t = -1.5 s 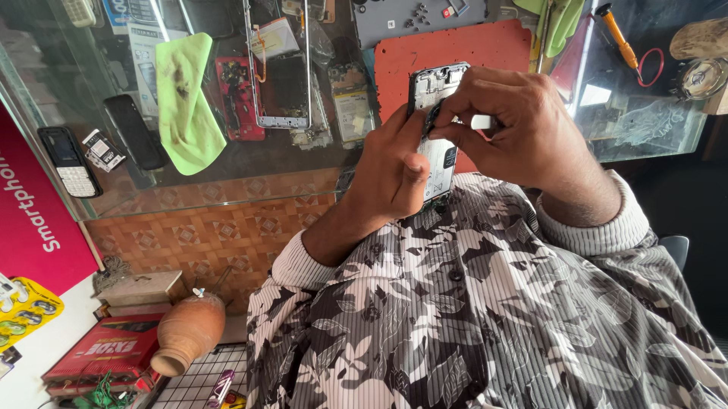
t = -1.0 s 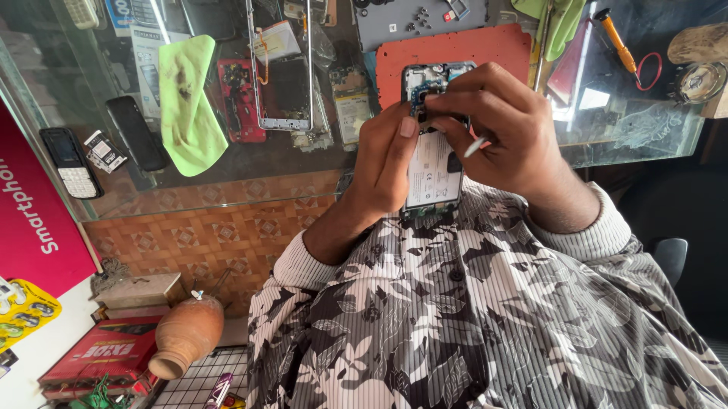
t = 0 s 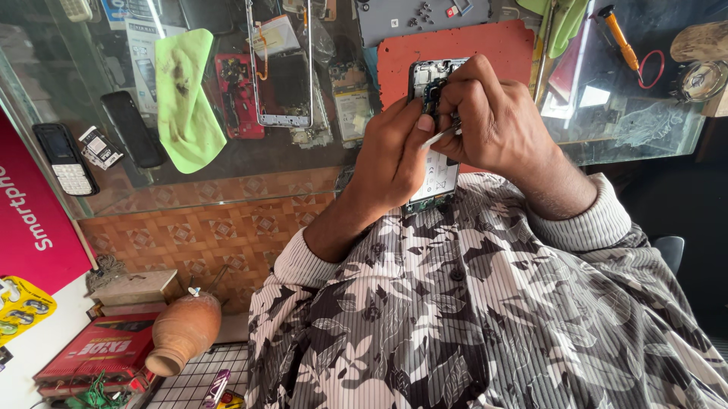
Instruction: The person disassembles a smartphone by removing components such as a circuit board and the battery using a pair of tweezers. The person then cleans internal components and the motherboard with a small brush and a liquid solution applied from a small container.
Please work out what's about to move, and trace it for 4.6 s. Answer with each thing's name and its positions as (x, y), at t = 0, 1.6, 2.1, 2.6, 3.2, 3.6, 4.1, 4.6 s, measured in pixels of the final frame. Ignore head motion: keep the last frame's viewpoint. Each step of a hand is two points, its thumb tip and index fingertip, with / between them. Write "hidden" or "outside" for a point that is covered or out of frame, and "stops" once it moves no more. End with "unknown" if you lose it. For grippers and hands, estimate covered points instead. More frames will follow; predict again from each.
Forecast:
opened smartphone chassis with white battery: (436, 136) (411, 125) (421, 125) (426, 123) (429, 113) (432, 109) (434, 107) (432, 96)
blue motherboard: (436, 100) (421, 90) (423, 88) (433, 89) (441, 87) (444, 88) (446, 86) (450, 78)
metal tweezers: (441, 136) hidden (467, 98) (472, 75) (482, 113) (497, 105) (504, 91) (492, 90)
small green circuit board: (428, 204) (413, 194) (424, 190) hidden hidden hidden hidden hidden
left hand: (429, 116)/(431, 124) (397, 99)/(393, 125) (417, 103)/(417, 106) (428, 113)/(422, 109) (433, 114)/(423, 106) (437, 120)/(426, 99) (436, 117)/(428, 97) (442, 112)/(432, 91)
right hand: (424, 121)/(454, 97) (489, 2)/(484, 4) (440, 95)/(441, 85) (438, 98)/(456, 89) (447, 95)/(447, 80) (449, 101)/(452, 86) (448, 102)/(458, 93) (445, 96)/(455, 95)

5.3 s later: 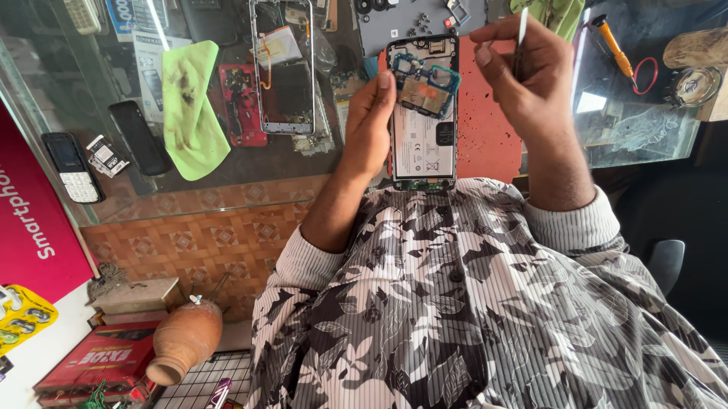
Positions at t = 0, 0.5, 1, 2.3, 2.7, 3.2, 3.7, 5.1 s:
opened smartphone chassis with white battery: (423, 114) (426, 107) (419, 100) (434, 98) stops
blue motherboard: (427, 86) (434, 109) (420, 80) (406, 101) (403, 93) (404, 91) (334, 53) (328, 103)
metal tweezers: (520, 45) (474, 76) (503, 20) (482, 82) (448, 76) (450, 77) hidden (547, 59)
small green circuit board: (423, 185) (433, 167) (438, 157) (470, 137) stops
left hand: (385, 77)/(409, 98) (401, 97)/(394, 124) (387, 69)/(404, 94) (419, 120)/(398, 105) (410, 101)/(399, 84) (414, 97)/(402, 81) (332, 70)/(328, 54) (308, 94)/(276, 69)
right hand: (483, 53)/(481, 43) (441, 85)/(441, 59) (479, 14)/(489, 12) (465, 95)/(463, 79) (437, 89)/(441, 66) (443, 82)/(445, 68) (443, 136)/(485, 70) (536, 80)/(531, 81)

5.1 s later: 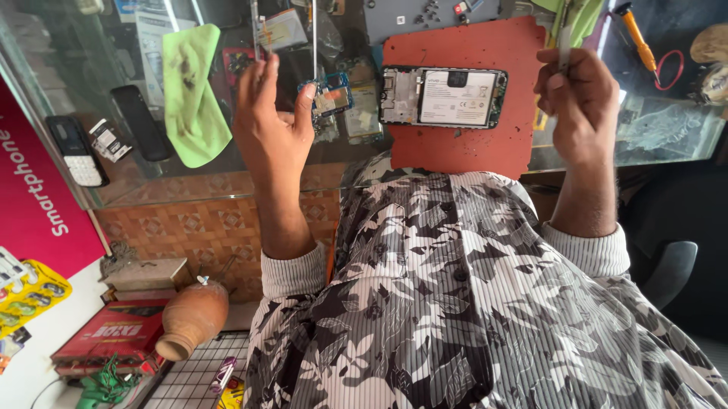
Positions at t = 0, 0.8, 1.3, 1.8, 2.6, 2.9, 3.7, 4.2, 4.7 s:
opened smartphone chassis with white battery: (442, 98) (449, 96) (456, 124) (461, 141) (461, 135) (462, 136) (466, 113) (463, 101) (469, 99)
metal tweezers: (564, 48) (627, 106) (642, 113) (599, 77) (648, 119) (642, 77) (633, 155) (618, 136) (669, 103)
small green circuit board: (498, 98) (504, 87) (514, 110) (523, 132) (523, 125) (524, 126) (511, 79) (510, 63) (498, 72)
left hand: (308, 87)/(274, 60) (483, 123)/(480, 41) (486, 161)/(487, 62) (486, 182)/(500, 82) (486, 177)/(494, 75) (487, 180)/(497, 73) (503, 138)/(494, 57) (503, 126)/(486, 42) (502, 120)/(476, 31)
right hand: (551, 71)/(545, 72) (583, 103)/(606, 94) (585, 111)/(614, 97) (568, 112)/(573, 81) (580, 108)/(613, 102) (585, 94)/(598, 74) (579, 127)/(623, 117) (575, 105)/(611, 104) (646, 101)/(646, 87)

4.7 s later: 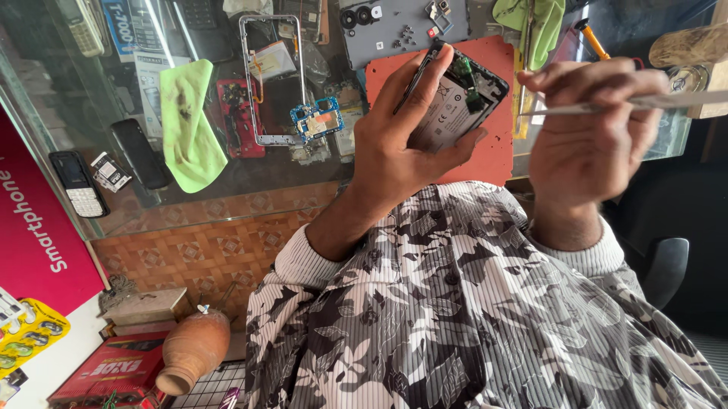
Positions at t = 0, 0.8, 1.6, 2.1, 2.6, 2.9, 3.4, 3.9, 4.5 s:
opened smartphone chassis with white battery: (444, 111) (428, 93) (355, 39) (390, 14) (395, 7) (389, 17) stops
metal tweezers: (623, 105) (470, 173) (532, 135) (507, 136) (497, 129) (517, 113) (525, 109) (514, 120) (501, 133)
small green circuit board: (470, 86) (478, 103) (543, 59) (505, 87) (469, 96) (465, 90) (474, 102) (442, 98) (448, 101)
left hand: (478, 130)/(445, 51) (456, 102)/(423, 38) (393, 67)/outside (414, 38)/outside (437, 39)/outside (458, 100)/(459, 85) (467, 110)/(467, 96) (433, 100)/(430, 76) (451, 112)/(443, 82)
right hand: (603, 104)/(602, 92) (476, 115)/(492, 108) (545, 74)/(555, 85) (513, 98)/(519, 99) (471, 108)/(481, 103) (473, 98)/(476, 90) (485, 100)/(490, 105) outside/(566, 0) (471, 107)/(475, 113)

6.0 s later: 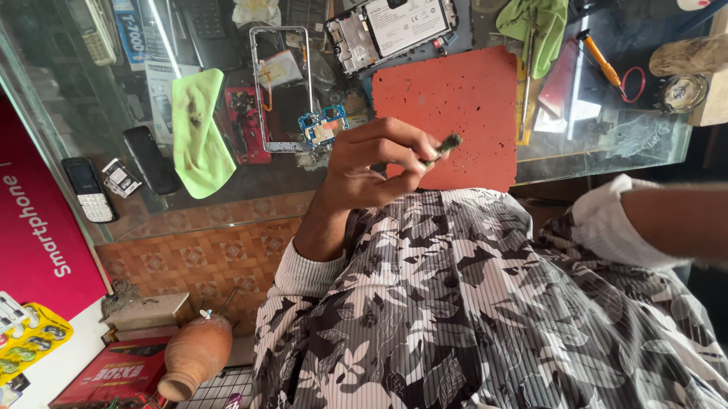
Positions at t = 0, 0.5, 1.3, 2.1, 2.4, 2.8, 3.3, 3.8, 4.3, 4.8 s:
blue motherboard: (324, 127) (324, 127) (363, 106) (414, 101) (415, 101) (419, 98) (422, 100) (417, 109) (422, 110) (389, 108)
small green circuit board: (441, 149) (437, 99) (416, 78) stops
stained squeeze bottle with nozzle: (688, 56) (688, 56) (676, 32) (494, 118) (475, 113) (449, 123) (479, 129) (468, 108) (484, 133) (431, 112)
left hand: (426, 167)/(416, 166) (434, 129)/(432, 117) (369, 128)/(344, 92) (409, 128)/(379, 84) (418, 130)/(391, 90) (420, 135)/(398, 100) (425, 133)/(410, 88) (420, 142)/(401, 104) (421, 138)/(407, 112) (371, 115)/(373, 108)
right hand: (606, 39)/(607, 57) (571, 36)/(575, 12) (671, 49)/(726, 28) (474, 142)/(506, 112) (467, 135)/(496, 111) (441, 146)/(465, 123) (476, 147)/(500, 124) (465, 126)/(491, 106) (472, 146)/(501, 129) (423, 139)/(445, 112)

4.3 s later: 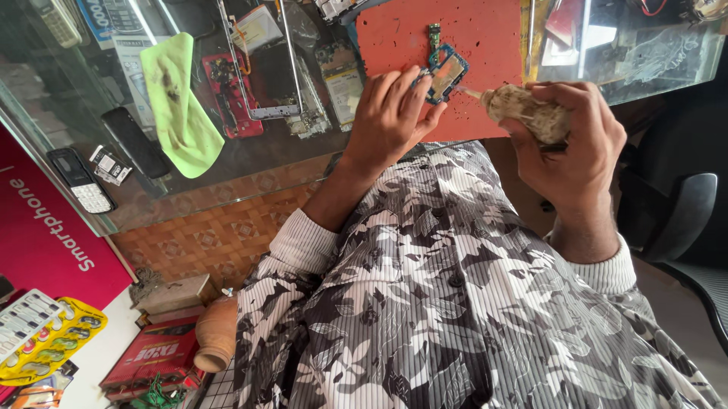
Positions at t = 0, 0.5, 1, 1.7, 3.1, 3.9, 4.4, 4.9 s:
blue motherboard: (444, 75) (404, 76) (406, 68) (409, 73) (416, 62) (409, 82) (434, 73) (434, 73)
stained squeeze bottle with nozzle: (530, 112) (464, 93) (471, 109) (492, 97) (492, 115) (510, 95) (513, 61) (523, 73)
left hand: (440, 103)/(424, 76) (382, 82)/(383, 72) (392, 83)/(384, 65) (402, 86)/(392, 67) (398, 84)/(390, 63) (390, 84)/(389, 75) (447, 42)/(431, 5) (434, 50)/(424, 45)
right hand: (504, 114)/(541, 93) (445, 109)/(472, 76) (452, 120)/(481, 93) (472, 100)/(506, 81) (468, 124)/(505, 98) (490, 100)/(526, 81) (489, 72)/(526, 42) (500, 82)/(540, 60)

